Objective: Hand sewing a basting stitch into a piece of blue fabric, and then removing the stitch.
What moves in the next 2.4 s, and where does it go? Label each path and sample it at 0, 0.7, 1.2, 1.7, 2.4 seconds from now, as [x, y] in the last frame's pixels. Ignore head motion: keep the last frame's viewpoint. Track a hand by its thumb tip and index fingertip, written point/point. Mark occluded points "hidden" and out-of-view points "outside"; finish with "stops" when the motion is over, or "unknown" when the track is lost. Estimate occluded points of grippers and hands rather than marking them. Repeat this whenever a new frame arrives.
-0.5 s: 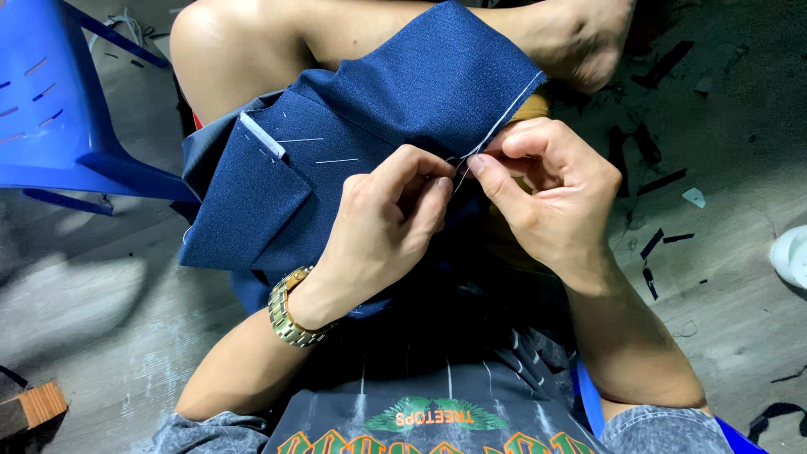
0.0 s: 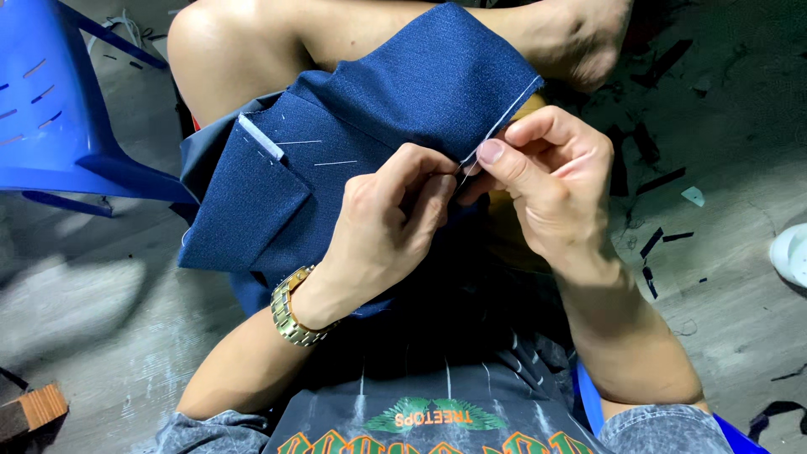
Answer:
blue fabric piece: [359, 145] [357, 145] [356, 148] [351, 148] [344, 139]
sewing needle with white thread: [462, 173] [463, 163] [468, 160] [454, 162] [423, 137]
left hand: [448, 180]/[453, 179] [441, 170]/[447, 168] [450, 160]/[452, 161] [429, 163]/[431, 164] [420, 142]/[412, 154]
right hand: [482, 146]/[505, 148] [479, 151]/[506, 149] [475, 159]/[498, 167] [464, 159]/[488, 170] [461, 164]/[482, 161]

